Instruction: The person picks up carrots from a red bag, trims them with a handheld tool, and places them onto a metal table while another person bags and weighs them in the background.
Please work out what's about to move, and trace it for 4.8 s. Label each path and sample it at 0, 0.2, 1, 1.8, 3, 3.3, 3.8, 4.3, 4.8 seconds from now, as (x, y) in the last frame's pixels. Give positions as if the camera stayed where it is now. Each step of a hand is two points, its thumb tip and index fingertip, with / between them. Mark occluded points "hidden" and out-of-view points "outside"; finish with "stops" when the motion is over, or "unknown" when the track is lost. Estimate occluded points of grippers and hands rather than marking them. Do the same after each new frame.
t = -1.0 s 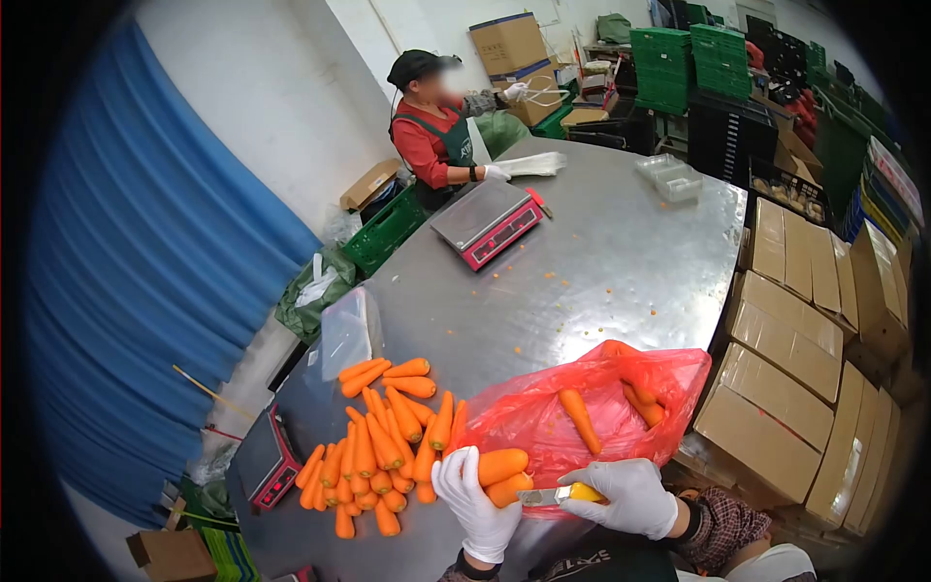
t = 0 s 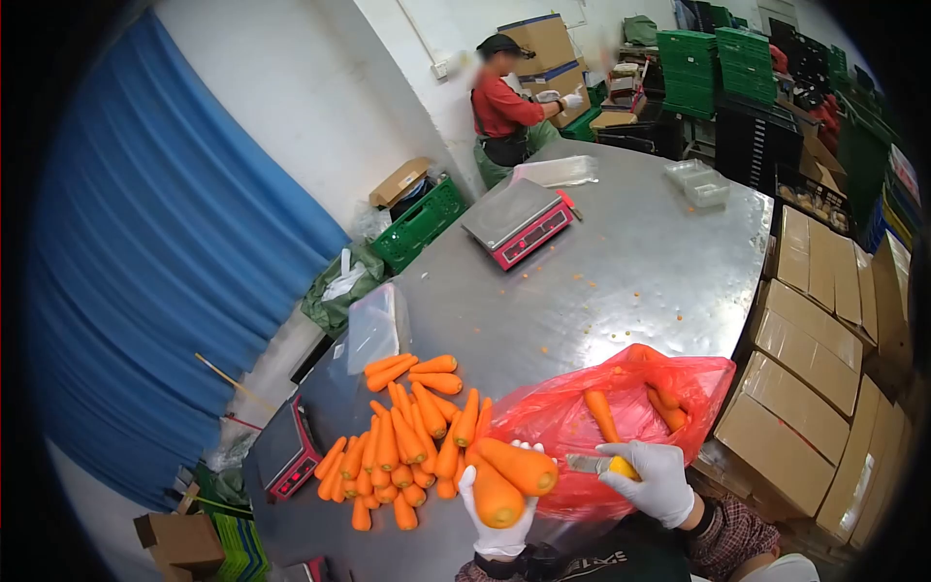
yellow-handled utility knife: (608, 466) (582, 488) (571, 449) (638, 416) (606, 473) (590, 487) (606, 478) (613, 453) (615, 433)
pair of carrots: (508, 479) (503, 479) (508, 493) (435, 396) hidden hidden hidden hidden hidden
pair of carrots: (602, 416) (602, 416) (602, 416) (602, 416) (552, 474) (526, 468) (529, 489) (502, 480) (515, 488)
left hand: (464, 472)/(508, 443) (465, 475)/(511, 451) (473, 486)/(501, 461) (436, 399)/(415, 382) (547, 481)/(556, 434) (543, 478)/(521, 441) (530, 487)/(520, 458) (492, 478)/(488, 442) (478, 466)/(514, 444)
right hand: (596, 476)/(606, 451) (578, 501)/(586, 466) (554, 456)/(581, 449) (631, 428)/(641, 418) (585, 486)/(581, 455) (581, 502)/(587, 477) (595, 491)/(602, 463) (597, 464)/(605, 437) (596, 445)/(611, 413)

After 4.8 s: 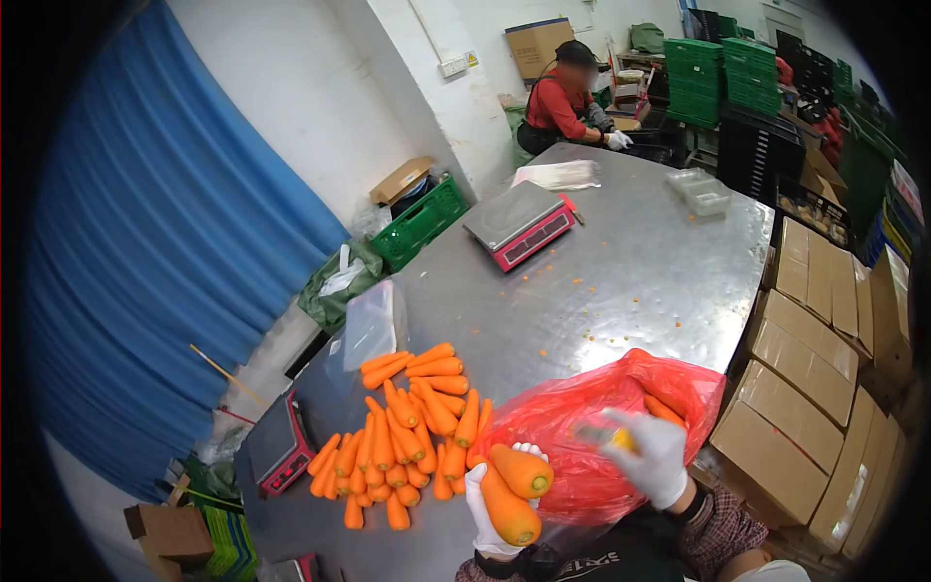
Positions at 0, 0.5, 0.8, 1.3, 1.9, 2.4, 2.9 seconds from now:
yellow-handled utility knife: (615, 436) (566, 463) (565, 472) (644, 430) (638, 408) (657, 411) (669, 382)
pair of carrots: (514, 489) (521, 473) (515, 461) (489, 467) (505, 487) (405, 401) hidden
left hand: (477, 466)/(514, 446) (492, 455)/(497, 442) (490, 449)/(494, 437) (436, 458)/(476, 439) (473, 457)/(503, 449) (439, 414)/(404, 392) (644, 445)/(649, 436)
right hand: (597, 448)/(612, 417) (558, 482)/(565, 463) (551, 477)/(564, 454) (637, 435)/(647, 432) (624, 412)/(636, 405) (652, 421)/(659, 413) (671, 393)/(675, 385)

